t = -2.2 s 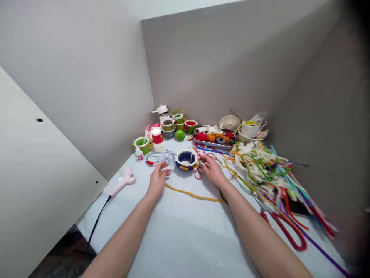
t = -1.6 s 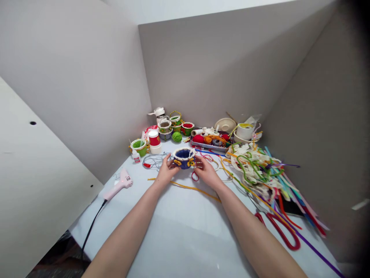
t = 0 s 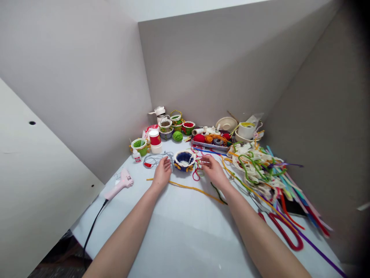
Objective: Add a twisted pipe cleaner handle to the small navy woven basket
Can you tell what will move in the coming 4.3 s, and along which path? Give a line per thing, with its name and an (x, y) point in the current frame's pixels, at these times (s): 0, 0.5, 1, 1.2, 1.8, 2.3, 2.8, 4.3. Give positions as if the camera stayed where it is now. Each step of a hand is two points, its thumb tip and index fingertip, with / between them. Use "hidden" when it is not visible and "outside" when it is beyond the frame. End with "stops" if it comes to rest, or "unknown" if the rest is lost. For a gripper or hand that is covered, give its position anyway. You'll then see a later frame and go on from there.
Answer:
light green pipe cleaner: hidden hidden (239, 172) (239, 172) (239, 172) (247, 179) (259, 177) (194, 201)
left hand: (171, 170)/(169, 157) (171, 182)/(175, 181) (176, 186)/(177, 187) (175, 184)/(175, 187) (166, 178)/(166, 181) (170, 182)/(170, 179) (171, 185)/(172, 182) (185, 192)/(185, 193)
right hand: (201, 165)/(200, 158) (242, 181)/(239, 178) (247, 187)/(242, 186) (252, 187)/(249, 184) (285, 187)/(286, 181) (251, 192)/(249, 186) (271, 182)/(269, 182) (210, 192)/(204, 195)

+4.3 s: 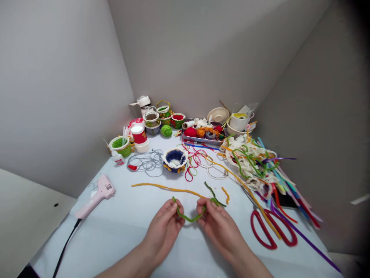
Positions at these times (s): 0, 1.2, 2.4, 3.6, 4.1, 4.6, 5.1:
light green pipe cleaner: (190, 220) (182, 226) (186, 200) hidden (160, 215) (170, 219) (167, 232)
light green pipe cleaner: hidden hidden (250, 157) (250, 157) (254, 141) (318, 88) (285, 134)
left hand: (178, 203)/(178, 203) (163, 197)/(164, 193) (154, 192)/(155, 185) unknown
right hand: (208, 201)/(200, 204) (203, 274)/(193, 252) (220, 206)/(213, 205) (265, 163)/(261, 161) (258, 135)/(254, 136) (350, 70)/(338, 79) (284, 139)/(287, 142)

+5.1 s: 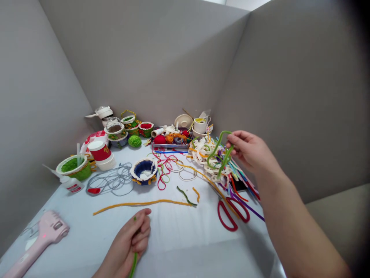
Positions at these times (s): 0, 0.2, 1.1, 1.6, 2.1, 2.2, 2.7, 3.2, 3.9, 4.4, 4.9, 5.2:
light green pipe cleaner: (135, 256) (143, 263) (142, 268) (141, 264) (141, 263) (141, 264) (141, 267) (138, 268) outside outside outside outside
light green pipe cleaner: (223, 135) (185, 183) (165, 203) (164, 202) (163, 201) (163, 201) (159, 196) (155, 193) (153, 193) (152, 193) (171, 198) (174, 227)
long dark green pipe cleaner: hidden hidden hidden hidden hidden hidden hidden hidden (231, 125) (186, 166) (193, 165) (193, 165)
tangle of white strips and scraps: (207, 155) (207, 155) (207, 156) (214, 148) (214, 148) (213, 148) (213, 153) (216, 151) (210, 156) stops
left hand: (146, 213)/(150, 213) (158, 226)/(162, 217) (160, 227)/(161, 239) (159, 225)/(161, 236) (159, 223)/(160, 234) (158, 223)/(160, 233) (153, 218)/(158, 228) (150, 217)/(154, 222) (145, 212)/(152, 220) (152, 219)/(155, 225) (152, 223)/(157, 231) (152, 244)/(151, 259)
right hand: (223, 139)/(226, 141) (191, 181)/(193, 183) (215, 169)/(209, 162) (226, 142)/(224, 141) (229, 141)/(227, 141) (227, 145)/(227, 145) (231, 150)/(225, 143) (200, 158)/(202, 157) (229, 126)/(229, 128) (185, 174)/(184, 169) (184, 194)/(186, 200) (195, 211)/(198, 217)

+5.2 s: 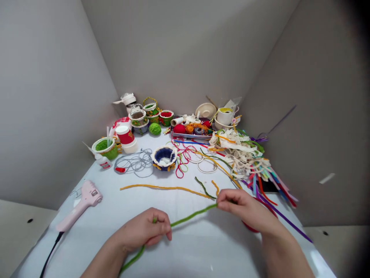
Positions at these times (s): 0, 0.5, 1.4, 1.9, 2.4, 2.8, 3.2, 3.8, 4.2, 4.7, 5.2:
light green pipe cleaner: (140, 252) (151, 221) (148, 233) (170, 242) hidden hidden hidden (164, 237) (154, 255) (160, 248) (140, 244)
light green pipe cleaner: (194, 215) (200, 219) (203, 186) (222, 212) (224, 219) (218, 218) (218, 217) (213, 211) (212, 211) (213, 220) (203, 194)
left hand: (172, 226)/(171, 238) (170, 227)/(166, 235) (152, 188)/(154, 193) (182, 247)/(177, 255) outside/(164, 274) (184, 256)/(167, 262) (183, 264)/(166, 264) (178, 248)/(172, 252) (176, 251)/(168, 253) (171, 274)/(161, 267) (160, 210)/(153, 218)
right hand: (217, 204)/(220, 210) (235, 208)/(230, 210) (253, 180)/(246, 178) (262, 173)/(256, 171) (251, 175)/(246, 172) (258, 172)/(254, 175) (253, 174)/(255, 180) (248, 172)/(244, 168) (248, 175)/(246, 170) (247, 176)/(251, 176) (245, 176)/(250, 171)

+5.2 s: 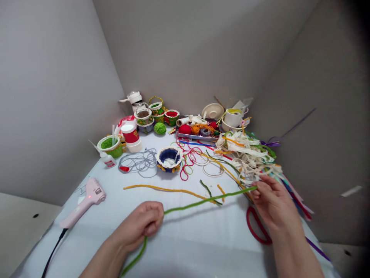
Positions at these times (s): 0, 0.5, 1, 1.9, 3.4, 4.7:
light green pipe cleaner: (142, 249) (132, 241) (152, 214) (160, 214) (199, 215) (194, 189)
light green pipe cleaner: (209, 199) (190, 192) (188, 208) (178, 220) (181, 234) (181, 234)
left hand: (164, 215)/(156, 222) (143, 185)/(139, 196) (132, 181)/(134, 175) (130, 183)/(128, 181) (160, 199)/(166, 186) (181, 213)/(184, 218)
right hand: (256, 183)/(261, 178) (240, 190)/(240, 183) (225, 196)/(226, 194) (222, 201)/(222, 205) (224, 190)/(217, 193) (202, 207)/(198, 201)

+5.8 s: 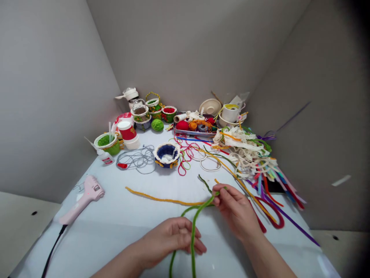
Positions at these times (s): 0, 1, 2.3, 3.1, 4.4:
light green pipe cleaner: (194, 220) (180, 230) (179, 243) (177, 240) (175, 252)
left hand: (193, 235)/(199, 238) (191, 213)/(192, 217) (195, 235)/(190, 233) (186, 209)/(184, 214) (190, 223)/(186, 237)
right hand: (219, 189)/(214, 189) (195, 207)/(196, 210) (197, 229)/(198, 235) (195, 210)/(195, 212) (193, 222)/(195, 230)

